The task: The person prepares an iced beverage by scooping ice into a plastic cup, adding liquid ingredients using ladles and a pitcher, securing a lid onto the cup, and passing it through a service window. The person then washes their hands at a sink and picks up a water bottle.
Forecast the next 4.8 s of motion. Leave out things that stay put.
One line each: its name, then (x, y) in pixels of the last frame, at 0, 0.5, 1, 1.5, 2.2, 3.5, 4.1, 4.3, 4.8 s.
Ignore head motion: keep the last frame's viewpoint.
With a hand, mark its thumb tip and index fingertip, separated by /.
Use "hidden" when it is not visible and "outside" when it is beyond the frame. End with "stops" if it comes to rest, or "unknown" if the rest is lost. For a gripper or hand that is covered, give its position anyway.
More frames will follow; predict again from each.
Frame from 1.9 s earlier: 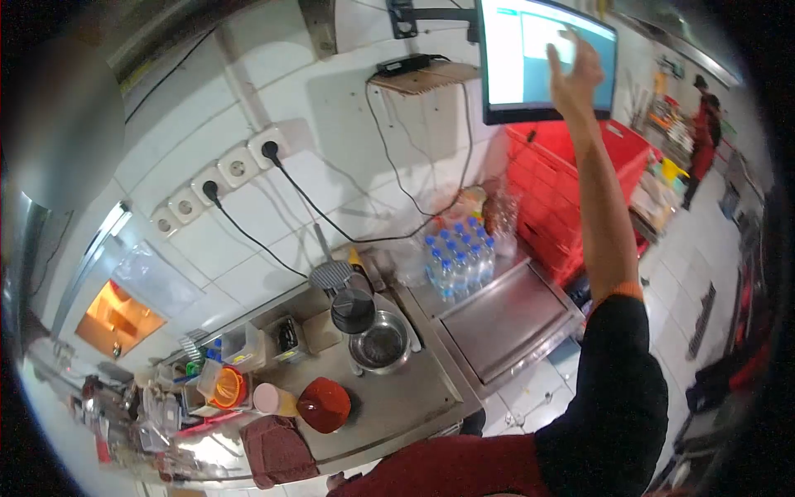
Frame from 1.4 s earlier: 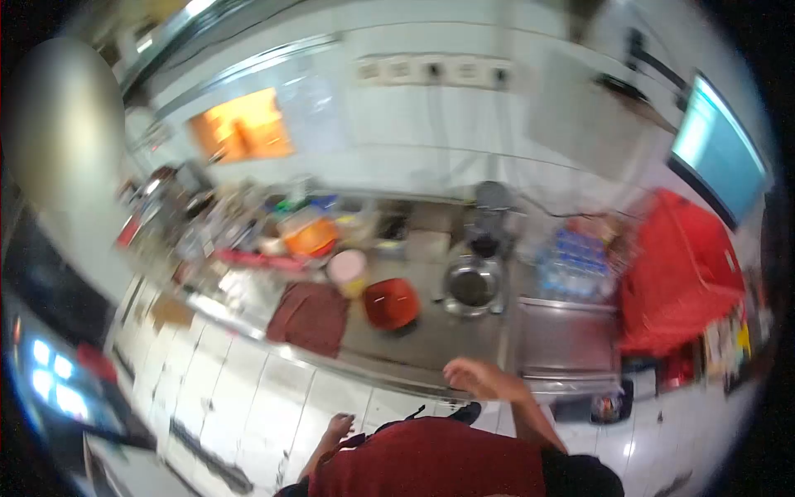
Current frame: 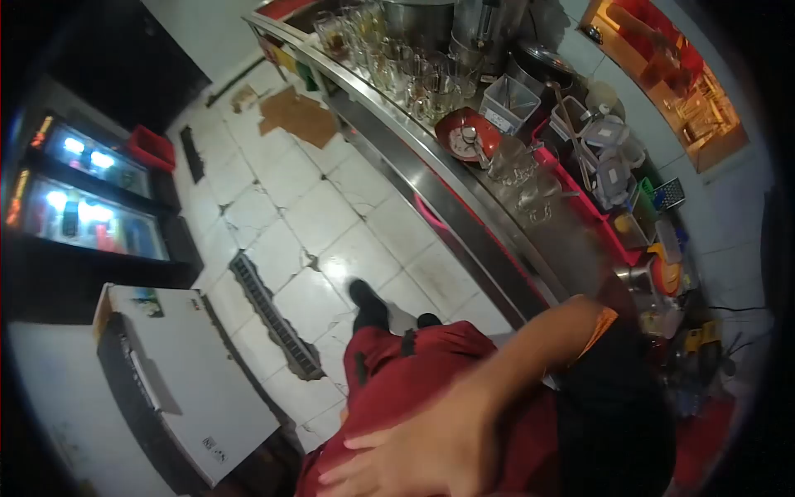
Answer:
left hand: (333, 385)/(338, 384) (245, 257)/(249, 260) (238, 156)/(241, 160) (258, 25)/(262, 27) (269, 6)/(274, 7) outside (351, 21)/(350, 24) stops
right hand: outside/(335, 480) (132, 147)/(126, 160) (226, 72)/(225, 81) (271, 7)/(272, 10) outside (315, 3)/(318, 4) (329, 10)/(337, 14) (336, 13)/(341, 21) (342, 13)/(344, 21)

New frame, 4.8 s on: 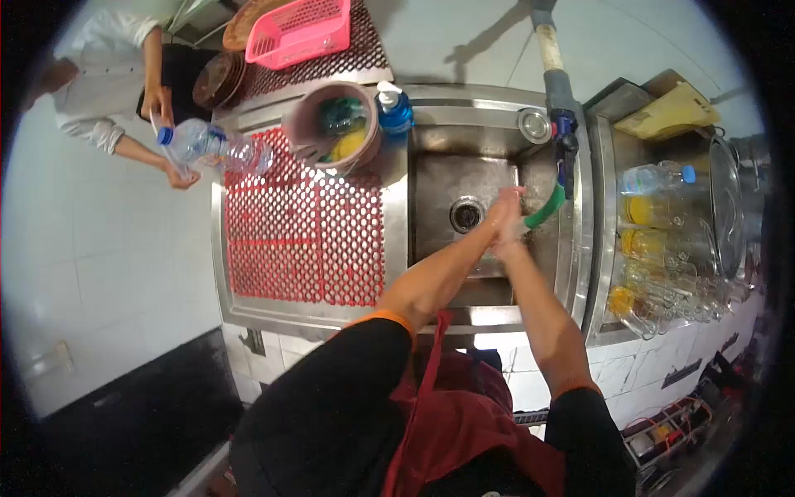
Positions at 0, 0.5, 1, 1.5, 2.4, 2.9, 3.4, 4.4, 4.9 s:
left hand: (515, 191)/(516, 197) (511, 207)/(506, 210) (489, 221)/(481, 227) (378, 223)/(379, 210) (231, 232)/(228, 202) (233, 215)/(227, 192) (163, 135)/(147, 134) (173, 135)/(150, 117) unknown
right hand: (525, 197)/(507, 195) (517, 201)/(494, 202) (602, 195)/(598, 181) (602, 150)/(587, 133) (543, 316)/(554, 287) (556, 340)/(565, 313) (594, 372)/(608, 348) (604, 376)/(615, 360) unknown

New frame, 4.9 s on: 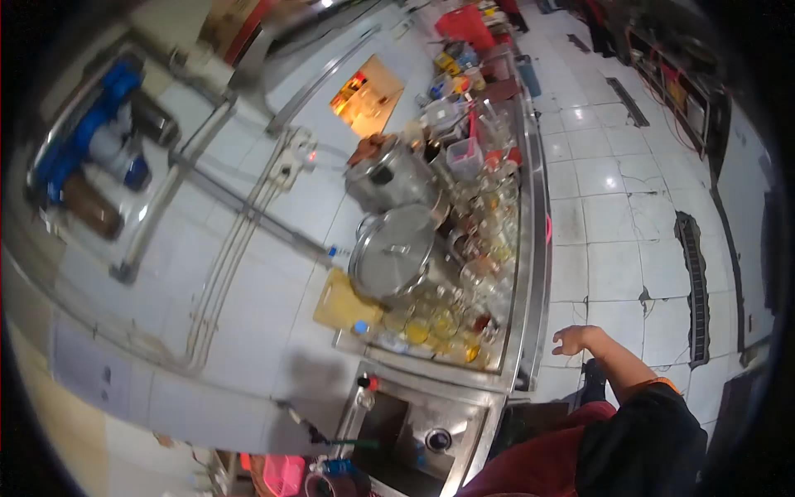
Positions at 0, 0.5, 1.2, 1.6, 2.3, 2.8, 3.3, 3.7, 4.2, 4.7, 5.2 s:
large clear Aqua water bottle with blue cap: hidden hidden (507, 118) (588, 96) (592, 108) (587, 118) (583, 132) (577, 156) (548, 124) (510, 83) (466, 93)

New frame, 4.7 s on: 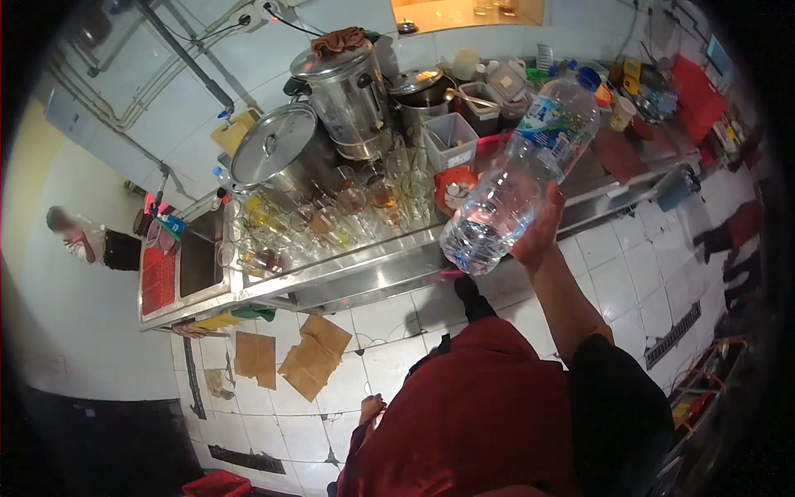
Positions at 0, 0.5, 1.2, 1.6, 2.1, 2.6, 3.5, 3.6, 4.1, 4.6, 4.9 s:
large clear Aqua water bottle with blue cap: (522, 171) (468, 96) (261, 248) (197, 338) (150, 339) (121, 337) (102, 309) (103, 301) (107, 296) (107, 357) (100, 372)
left hand: (379, 394)/(382, 400) (374, 344)/(381, 348) (377, 431)/(387, 432) (362, 438)/(372, 437) (290, 450)/(299, 450) (263, 450)/(270, 451) (190, 403)/(196, 405) (190, 400)/(195, 402) (168, 376)/(171, 377) (159, 365)/(162, 367) (170, 383)/(172, 384)
right hand: (563, 182)/(498, 164) (500, 94)/(439, 87) (280, 250)/(255, 259) (208, 344)/(204, 346) (154, 347)/(155, 342) (121, 332)/(124, 340) (104, 305)/(100, 310) (106, 297)/(99, 299) (107, 295)/(102, 287) (104, 369)/(107, 347) (99, 380)/(104, 361)

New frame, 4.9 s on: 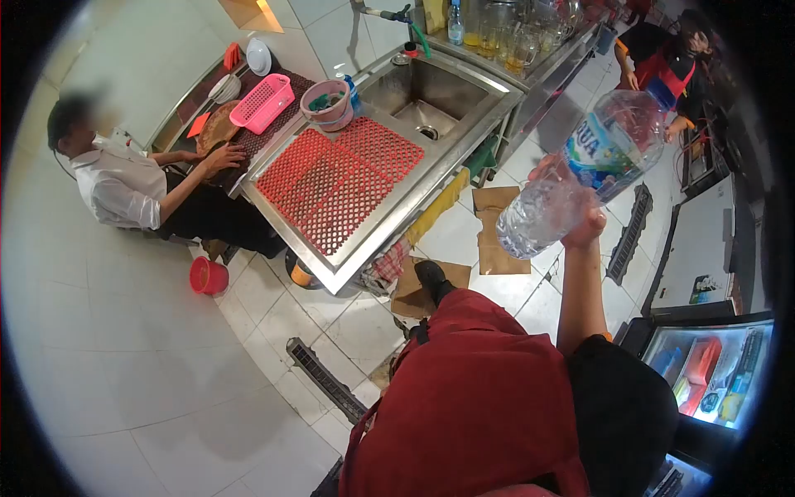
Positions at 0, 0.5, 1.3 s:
large clear Aqua water bottle with blue cap: (586, 171) (456, 156) (343, 162)
left hand: (398, 382)/(397, 385) (387, 372)/(386, 374) (341, 314)/(338, 314)
right hand: (596, 213)/(553, 152) (448, 211)/(451, 154) (335, 174)/(349, 151)

